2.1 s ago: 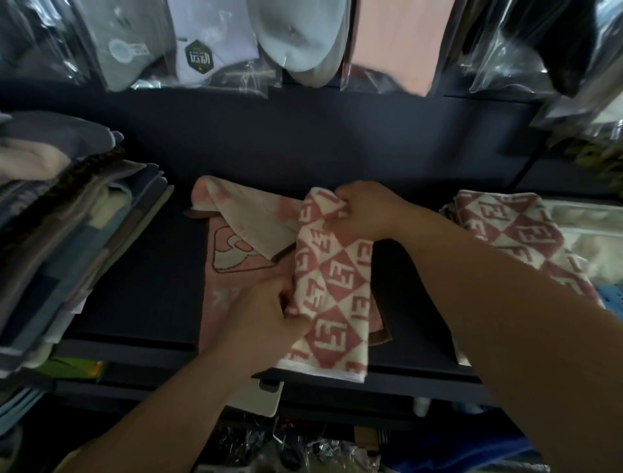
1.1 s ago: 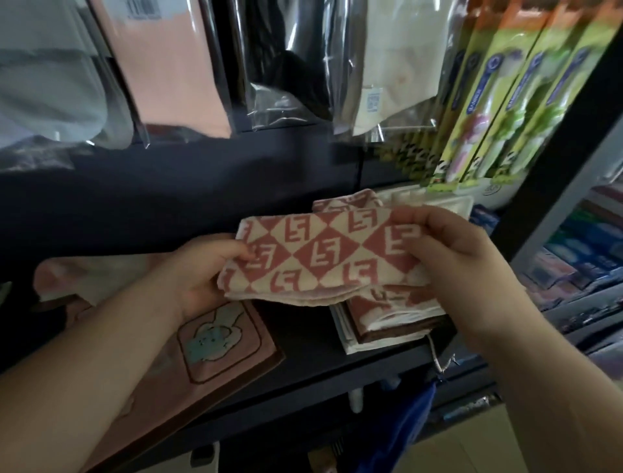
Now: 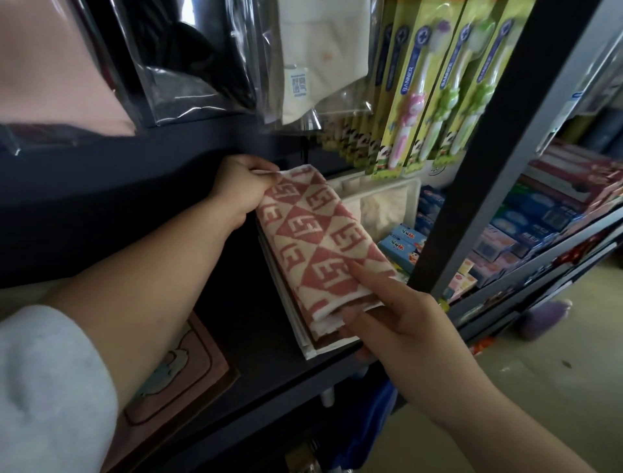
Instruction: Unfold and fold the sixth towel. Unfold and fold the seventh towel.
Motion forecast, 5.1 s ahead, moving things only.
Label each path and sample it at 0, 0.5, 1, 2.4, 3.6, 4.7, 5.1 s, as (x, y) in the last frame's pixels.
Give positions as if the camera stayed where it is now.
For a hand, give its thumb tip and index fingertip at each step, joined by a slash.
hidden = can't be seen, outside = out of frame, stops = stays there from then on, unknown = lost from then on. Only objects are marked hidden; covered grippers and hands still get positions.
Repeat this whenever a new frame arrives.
pink and cream cartoon towel with brown trim: (165, 375) (165, 375) (165, 375) (41, 400) (102, 372) (71, 400) (56, 414)
left hand: (279, 178)/(279, 171) (322, 205)/(316, 189) (345, 229)/(344, 199) (66, 353)/(63, 384) (8, 456)/(17, 385) outside outside
right hand: (346, 305)/(350, 255) (317, 264)/(325, 269) (313, 282)/(343, 234) (94, 414)/(148, 331) (103, 421)/(73, 363) outside outside

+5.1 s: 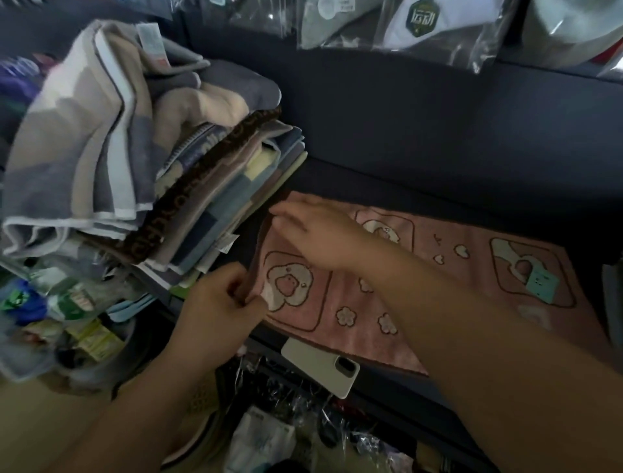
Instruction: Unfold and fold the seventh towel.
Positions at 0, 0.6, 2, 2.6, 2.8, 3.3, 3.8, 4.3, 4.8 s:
pink and cream cartoon towel with brown trim: (414, 288) (430, 290) (411, 259) (405, 282) (413, 283) (406, 285) (403, 284) (408, 283) (454, 304)
left hand: (260, 300)/(239, 307) (336, 295)/(329, 296) (474, 326)/(466, 326) (497, 397)/(469, 373) (475, 319)/(469, 303) (402, 281)/(386, 224) (366, 260)/(351, 249) (379, 238)/(389, 220) (498, 280)/(497, 261)
right hand: (274, 217)/(269, 208) (343, 185)/(349, 171) (488, 227)/(490, 194) (478, 280)/(485, 251) (480, 277)/(489, 246) (422, 294)/(446, 249) (413, 289)/(430, 239) (397, 296)/(402, 249) (516, 288)/(502, 282)

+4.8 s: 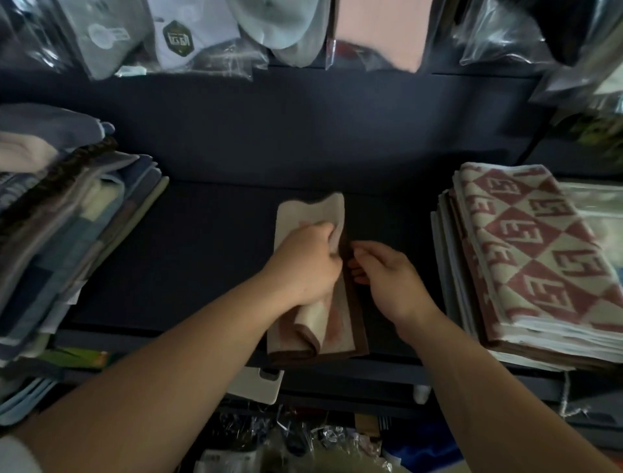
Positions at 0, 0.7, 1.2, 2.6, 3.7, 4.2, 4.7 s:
pink and cream cartoon towel with brown trim: (313, 281) (310, 276) (303, 277) (342, 256) (533, 241) (538, 239) (531, 232)
left hand: (337, 249)/(339, 233) (316, 259)/(303, 225) (320, 277)/(287, 228) (271, 173)/(278, 173) (538, 159)/(531, 158) (520, 173)/(482, 147) (524, 221)/(478, 152)
right hand: (356, 251)/(343, 250) (335, 266)/(325, 243) (329, 264)/(331, 257) (393, 258)/(398, 232) outside/(606, 293) (599, 249)/(616, 275) (518, 273)/(532, 231)

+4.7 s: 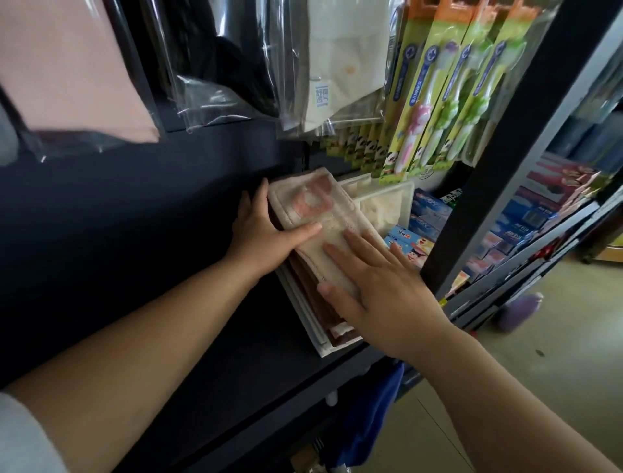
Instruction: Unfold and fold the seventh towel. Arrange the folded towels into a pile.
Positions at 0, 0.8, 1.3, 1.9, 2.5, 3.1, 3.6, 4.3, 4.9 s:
pink and cream cartoon towel with brown trim: (326, 234) (311, 240) (159, 285) (82, 316) outside outside outside outside outside
stack of folded small towels: (313, 288) (298, 293) (179, 350) (123, 379) outside outside outside outside outside
left hand: (319, 226)/(267, 181) (258, 210)/(255, 214) (68, 334)/(75, 334) outside outside outside outside outside outside
right hand: (322, 279)/(323, 236) (348, 280)/(353, 279) (254, 267)/(248, 262) (177, 263)/(183, 239) outside/(74, 241) outside outside outside outside

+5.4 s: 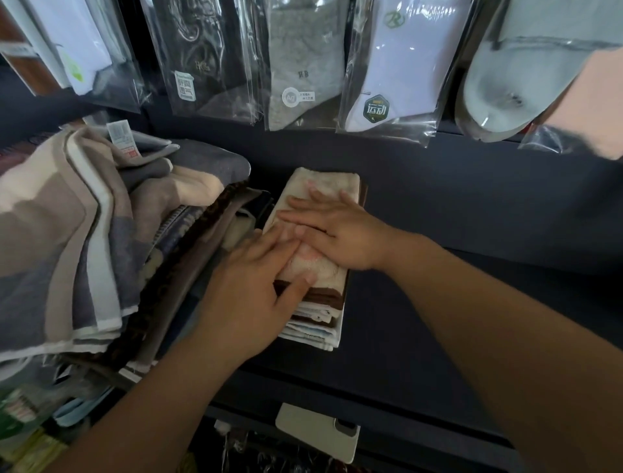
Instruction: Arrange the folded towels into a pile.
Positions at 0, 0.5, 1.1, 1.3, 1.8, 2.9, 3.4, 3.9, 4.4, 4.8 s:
pink and cream cartoon towel with brown trim: (313, 232) (313, 232) (304, 230) (306, 221) (303, 227) (312, 227) (316, 221) (314, 224) stops
stack of folded small towels: (311, 312) (311, 312) (292, 313) (294, 305) (288, 312) (298, 317) (299, 308) (297, 307) (298, 309) (299, 313)
left hand: (305, 272)/(298, 237) (285, 261)/(279, 232) (283, 326)/(260, 268) (278, 308)/(271, 267) (263, 307)/(261, 296) (282, 261)/(288, 226) (300, 220)/(296, 194) (308, 206)/(315, 183) (320, 251)/(302, 192) (278, 255)/(262, 220)
right hand: (297, 226)/(279, 211) (343, 199)/(357, 177) (299, 336)/(360, 247) (317, 311)/(341, 251) (333, 302)/(345, 276) (330, 250)/(339, 231) (333, 218)/(349, 195) (316, 198)/(327, 180) (307, 204)/(304, 185) (325, 212)/(349, 187)

